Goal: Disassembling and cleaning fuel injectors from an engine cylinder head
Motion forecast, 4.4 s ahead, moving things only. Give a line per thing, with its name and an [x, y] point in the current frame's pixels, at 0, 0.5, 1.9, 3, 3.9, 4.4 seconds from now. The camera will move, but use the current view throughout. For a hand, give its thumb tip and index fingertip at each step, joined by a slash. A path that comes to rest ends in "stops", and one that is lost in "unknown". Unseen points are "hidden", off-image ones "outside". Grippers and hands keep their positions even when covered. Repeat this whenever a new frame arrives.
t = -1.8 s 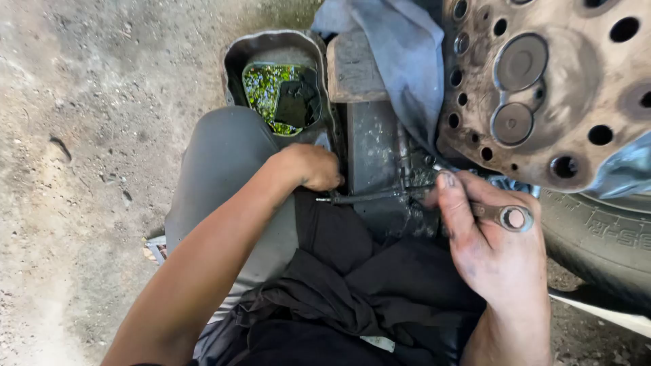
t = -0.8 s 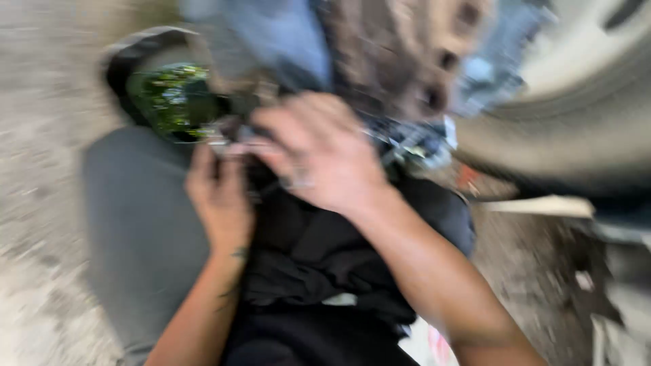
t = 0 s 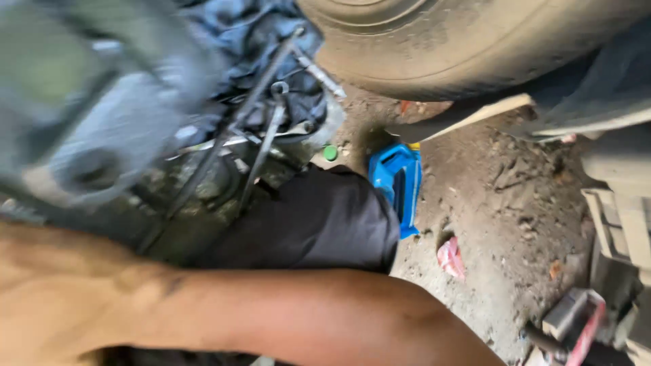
metal combination wrench: [18, 336] [19, 336] outside [0, 312] [65, 320] outside
slim metal injector plug: hidden hidden [124, 193] [14, 318] [2, 318] [1, 316]
left hand: [239, 200]/[228, 168] [347, 271]/[336, 223] [123, 188]/[122, 185] outside [15, 321]/outside [16, 316]/outside
right hand: [14, 307]/[11, 301] outside/[6, 278] outside outside [56, 306]/[9, 297] outside

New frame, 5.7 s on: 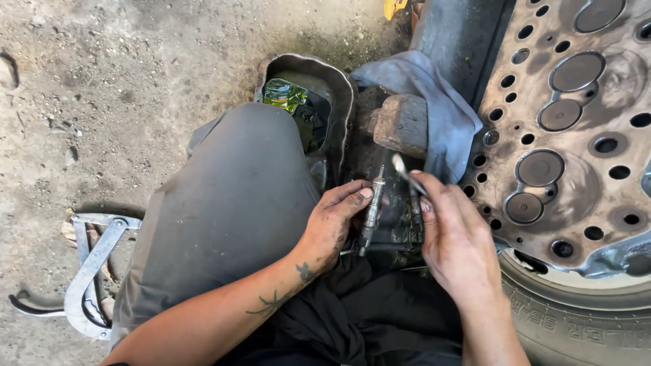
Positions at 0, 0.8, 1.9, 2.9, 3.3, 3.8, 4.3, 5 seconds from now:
metal combination wrench: [417, 185] [398, 189] [400, 214] [444, 181] [489, 202] [398, 230] [406, 236] [491, 188]
slim metal injector plug: [372, 211] [372, 215] [373, 216] [374, 218] [369, 234] [372, 218] [375, 216] [368, 205]
left hand: [367, 194]/[381, 194] [372, 198]/[385, 183] [375, 198]/[389, 179] [373, 206]/[388, 184] [371, 212]/[383, 208] [380, 238]/[373, 189] [373, 235]/[379, 181] [365, 217]/[368, 187]
right hand: [427, 201]/[418, 172] [415, 193]/[410, 185] [416, 205]/[404, 195] [437, 193]/[429, 180] [445, 199]/[431, 186] [404, 235]/[391, 213] [404, 229]/[397, 208] [449, 185]/[467, 200]

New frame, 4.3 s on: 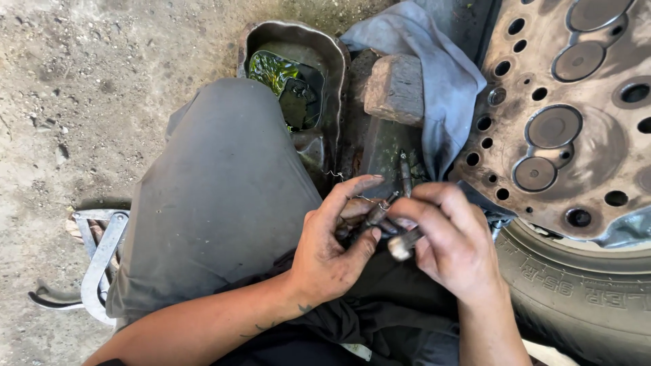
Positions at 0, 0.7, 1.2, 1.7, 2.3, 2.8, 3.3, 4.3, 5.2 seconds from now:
metal combination wrench: [409, 240] [508, 182] [435, 223] [464, 165] [399, 198] [422, 202] [417, 201] [426, 210] [428, 193]
slim metal injector plug: [373, 218] [366, 204] [379, 219] [374, 212] [374, 209] [371, 209] [372, 207] [362, 226] [361, 221]
left hand: [372, 238]/[376, 180] [364, 218]/[366, 183] [378, 235]/[372, 182] [370, 228]/[374, 199] [373, 225]/[370, 197] [373, 223]/[371, 187] [373, 223]/[369, 197] [390, 237]/[387, 223] [377, 234]/[378, 208]
right hand: [406, 233]/[399, 207] [458, 179]/[479, 196] [416, 209]/[413, 195] [450, 174]/[460, 168] [394, 214]/[397, 202] [391, 216]/[388, 203] [386, 219]/[389, 198] [409, 207]/[419, 223] [421, 202]/[424, 187]

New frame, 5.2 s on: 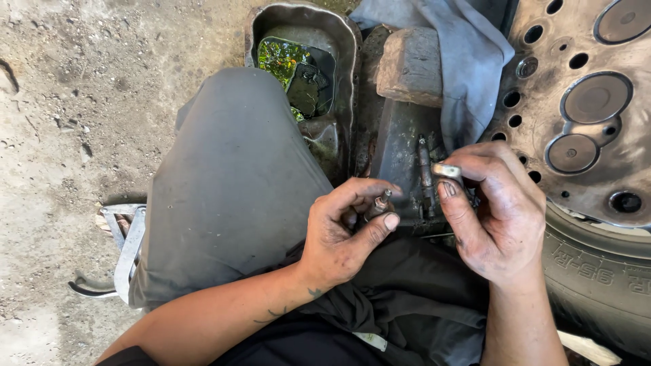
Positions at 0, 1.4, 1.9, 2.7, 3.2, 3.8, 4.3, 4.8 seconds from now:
metal combination wrench: [450, 176] [440, 206] [494, 209] [513, 212] [512, 213] outside hidden hidden
slim metal injector plug: [376, 209] [366, 181] [373, 191] [394, 268] [390, 268] [355, 173] [356, 169] hidden
slim metal injector plug: [425, 173] [425, 173] [425, 173] [425, 173] [425, 173] [425, 173] [425, 173] [475, 182]
left hand: [394, 223]/[394, 194] [377, 191]/[383, 169] [377, 205]/[390, 181] [403, 279]/[416, 263] [399, 281]/[414, 265] [359, 159]/[367, 139] [362, 145]/[368, 137] [404, 201]/[390, 136]
right hand: [442, 186]/[445, 169] [434, 221]/[457, 209] [507, 228]/[530, 202] [512, 217]/[518, 195] [516, 219]/[515, 195] outside outside [621, 233]/[603, 213]

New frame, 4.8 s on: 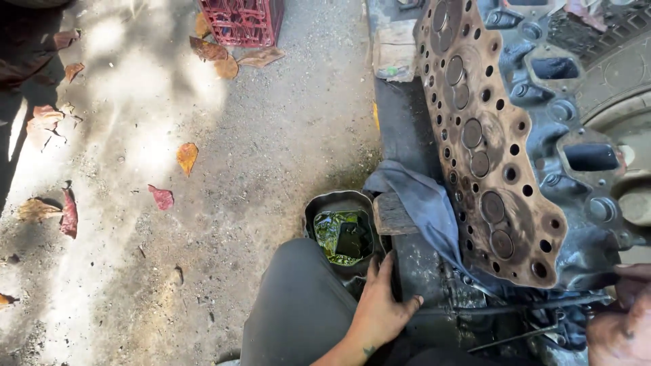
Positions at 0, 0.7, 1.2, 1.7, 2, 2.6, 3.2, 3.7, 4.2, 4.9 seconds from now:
metal combination wrench: hidden [641, 305] [633, 295] [627, 294] [510, 299] [470, 297] [463, 303] [464, 309] stops
slim metal injector plug: [432, 276] [436, 275] [444, 289] [448, 291] [449, 302] [446, 298] [446, 298] [447, 304] stops
left hand: [416, 302]/[389, 254] [454, 304]/[430, 270] [454, 300]/[446, 271] [458, 298]/[452, 274] [450, 288]/[447, 278] [444, 279]/[450, 278] [445, 261]/[448, 258] [445, 298]/[463, 285] [443, 293]/[459, 293] [447, 292]/[463, 292]
right hand: [643, 288]/[619, 273] [617, 269]/[592, 269] [611, 267]/[588, 266] [607, 264]/[585, 261] [496, 293]/[492, 288] [440, 307]/[455, 300] [444, 316]/[455, 311] [448, 319]/[454, 295] [445, 322]/[454, 307] [447, 322]/[453, 307]

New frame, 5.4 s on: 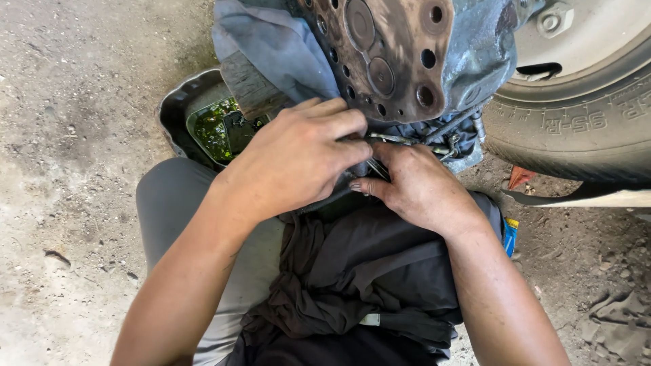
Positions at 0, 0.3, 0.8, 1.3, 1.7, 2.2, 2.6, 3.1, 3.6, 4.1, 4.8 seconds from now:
slim metal injector plug: [360, 170] [357, 166] [356, 161] [357, 156] [359, 162] [359, 158] [359, 161] [363, 165] [367, 165] stops
left hand: [348, 163]/[360, 153] [354, 143]/[349, 134] [308, 92]/[301, 84] [3, 78]/[23, 36] [357, 162]/[353, 145] [342, 156]/[341, 145] [282, 91]/[292, 106] [357, 152]/[359, 143] [364, 138]/[374, 140] [386, 175]/[396, 165] [384, 176]/[358, 153]
right hand: [364, 190]/[369, 161] [364, 188]/[372, 163] [356, 185]/[376, 166] [359, 182]/[379, 163] [364, 185]/[377, 164] [364, 185]/[377, 167] [362, 187]/[377, 166] [365, 189]/[383, 178] [370, 191]/[376, 177] [390, 190]/[379, 173] [380, 187]/[376, 172]

